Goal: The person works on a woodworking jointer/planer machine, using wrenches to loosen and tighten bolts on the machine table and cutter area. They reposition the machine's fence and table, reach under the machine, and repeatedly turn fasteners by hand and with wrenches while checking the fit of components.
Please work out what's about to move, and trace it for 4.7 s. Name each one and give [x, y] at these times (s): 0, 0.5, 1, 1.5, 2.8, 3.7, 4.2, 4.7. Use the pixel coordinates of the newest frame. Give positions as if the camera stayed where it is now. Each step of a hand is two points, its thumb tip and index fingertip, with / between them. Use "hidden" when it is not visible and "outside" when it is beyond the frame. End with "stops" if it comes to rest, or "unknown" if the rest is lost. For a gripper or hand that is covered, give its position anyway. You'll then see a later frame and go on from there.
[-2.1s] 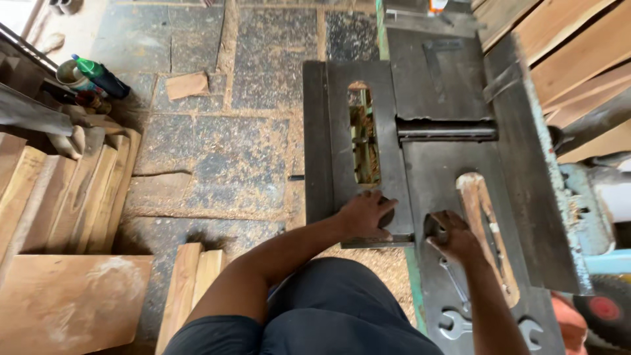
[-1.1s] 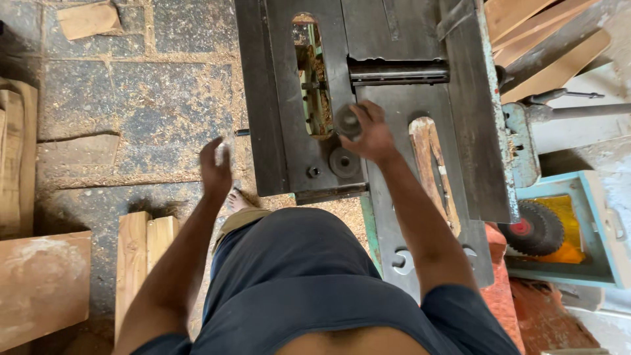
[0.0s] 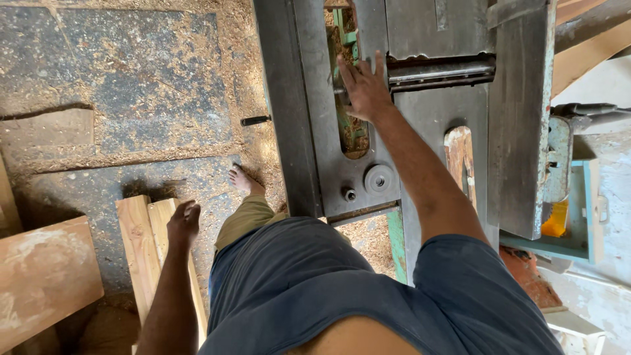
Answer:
round metal flange washer: [380, 180] [380, 180] [376, 184] [382, 181] [246, 124] [337, 111] [349, 104] [349, 104]
left hand: [195, 212]/[190, 207] [177, 229]/[170, 227] [212, 206]/[204, 198] [283, 194]/[278, 172] [239, 123]/[232, 113] [331, 133]/[331, 94] [319, 137]/[316, 102] [309, 207]/[312, 197]
right hand: [342, 114]/[339, 54] [346, 109]/[343, 62] [362, 201]/[375, 165] [363, 187]/[382, 148] [396, 150]/[409, 141] [407, 163]/[416, 157] [405, 165]/[415, 157] [397, 159]/[410, 149]

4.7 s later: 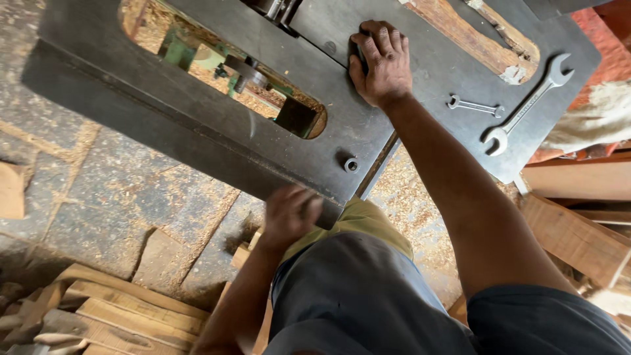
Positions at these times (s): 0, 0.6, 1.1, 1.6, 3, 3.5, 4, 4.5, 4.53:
steel hex nut: [350, 164] [283, 125] [240, 101] [246, 105] stops
left hand: [313, 195]/[306, 188] [218, 176]/[216, 170] [222, 129]/[232, 114] [232, 108]/[245, 94] [224, 115]/[239, 102] [223, 111]/[238, 100] [223, 115]/[239, 103] [230, 122]/[248, 111] [231, 122]/[249, 111]
right hand: [355, 60]/[356, 38] [354, 59]/[355, 37] [365, 61]/[367, 39] [370, 61]/[374, 41] stops

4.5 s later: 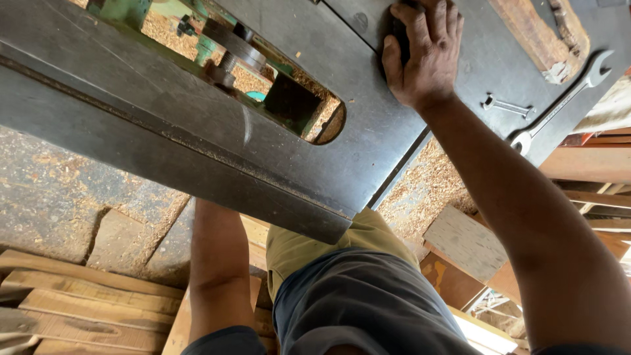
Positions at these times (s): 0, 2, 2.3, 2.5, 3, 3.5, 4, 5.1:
steel hex nut: [224, 77] [223, 67] [224, 67] [225, 67] [231, 63] [231, 63] [232, 62] [244, 60]
left hand: [201, 98]/[225, 84] [193, 96]/[227, 89] [197, 92]/[233, 87] [193, 91]/[233, 85] [201, 88]/[243, 86] [201, 83]/[247, 84] [194, 65]/[242, 67] [130, 154]/[167, 134]

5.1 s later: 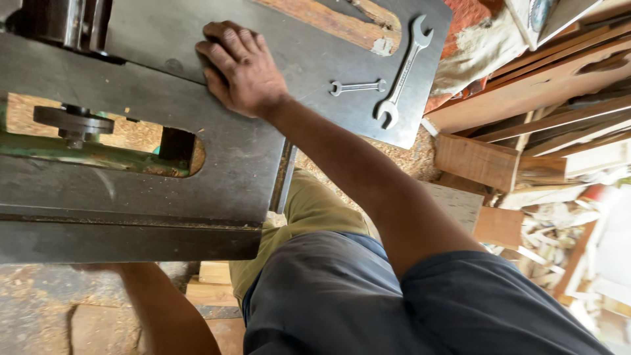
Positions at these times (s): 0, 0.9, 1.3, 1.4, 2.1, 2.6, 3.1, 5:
large open-end wrench: [403, 72] [403, 72] [403, 72] [396, 71] [402, 102] [228, 109] [163, 307] [130, 176]
small open-end wrench: [357, 87] [334, 84] [402, 60] [433, 65] [455, 99] [366, 90] outside hidden
left hand: [43, 246]/[80, 214] [308, 156]/[302, 152] [360, 114]/[358, 95] [358, 109]/[356, 82] [364, 112]/[363, 96] [235, 124]/[214, 84] [141, 280]/[113, 276] [153, 177]/[135, 158]
right hand: [209, 71]/[202, 45] [323, 93]/[305, 74] [376, 78]/[375, 66] [395, 77]/[397, 70] [420, 96]/[419, 95] [351, 86]/[331, 80] outside unknown

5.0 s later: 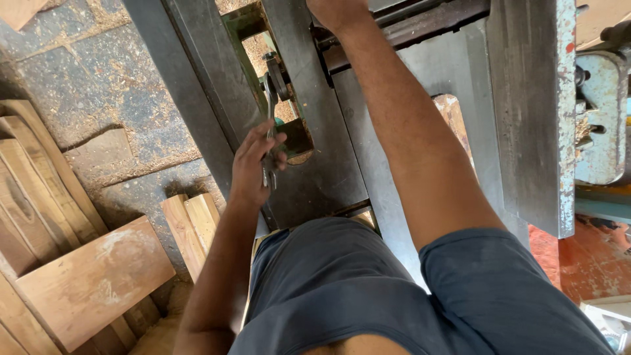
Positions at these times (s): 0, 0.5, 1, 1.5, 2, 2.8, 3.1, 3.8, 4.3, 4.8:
large open-end wrench: [270, 133] [242, 104] [245, 92] [247, 41] [252, 54] [260, 73] [261, 67] [264, 49] [225, 143] [395, 215]
small open-end wrench: hidden hidden hidden outside outside outside outside outside [355, 72] [421, 236]
left hand: [270, 139]/[273, 120] [252, 97]/[230, 87] [204, 58]/[223, 67] [244, 1]/[251, 22] outside outside outside outside [201, 70]/[236, 113] [325, 115]/[334, 111]

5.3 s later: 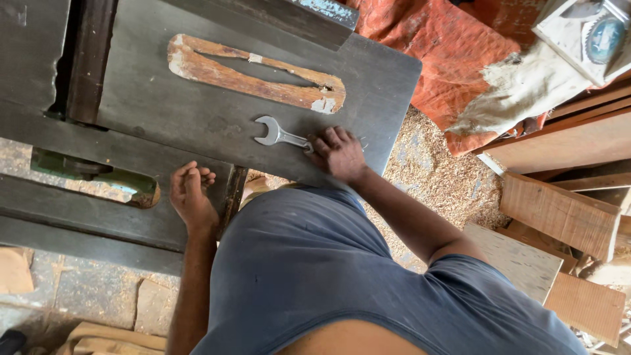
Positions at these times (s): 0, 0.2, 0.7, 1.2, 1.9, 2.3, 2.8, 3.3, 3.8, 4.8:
small open-end wrench: [343, 138] [355, 136] [312, 135] stops
slotted wooden table insert: [256, 74] [256, 74] [256, 68] [191, 79] [18, 101] [59, 86] [63, 87] [70, 92] [51, 95] [71, 145]
left hand: [193, 166]/[194, 159] [196, 170]/[197, 164] [178, 188]/[177, 183] [153, 203]/[123, 206] [109, 173]/[96, 166] [42, 122]/[1, 119] [43, 115]/[9, 110] [47, 116]/[20, 111] [85, 139]/[58, 139] [139, 153]/[101, 143]
right hand: [309, 156]/[311, 134] [310, 146]/[315, 118] [328, 104]/[319, 64] [275, 98]/[267, 78] [130, 127]/[119, 100] [168, 128]/[168, 94] [172, 128]/[172, 95] [174, 129]/[172, 98] [163, 133]/[156, 105] [175, 163]/[152, 141]

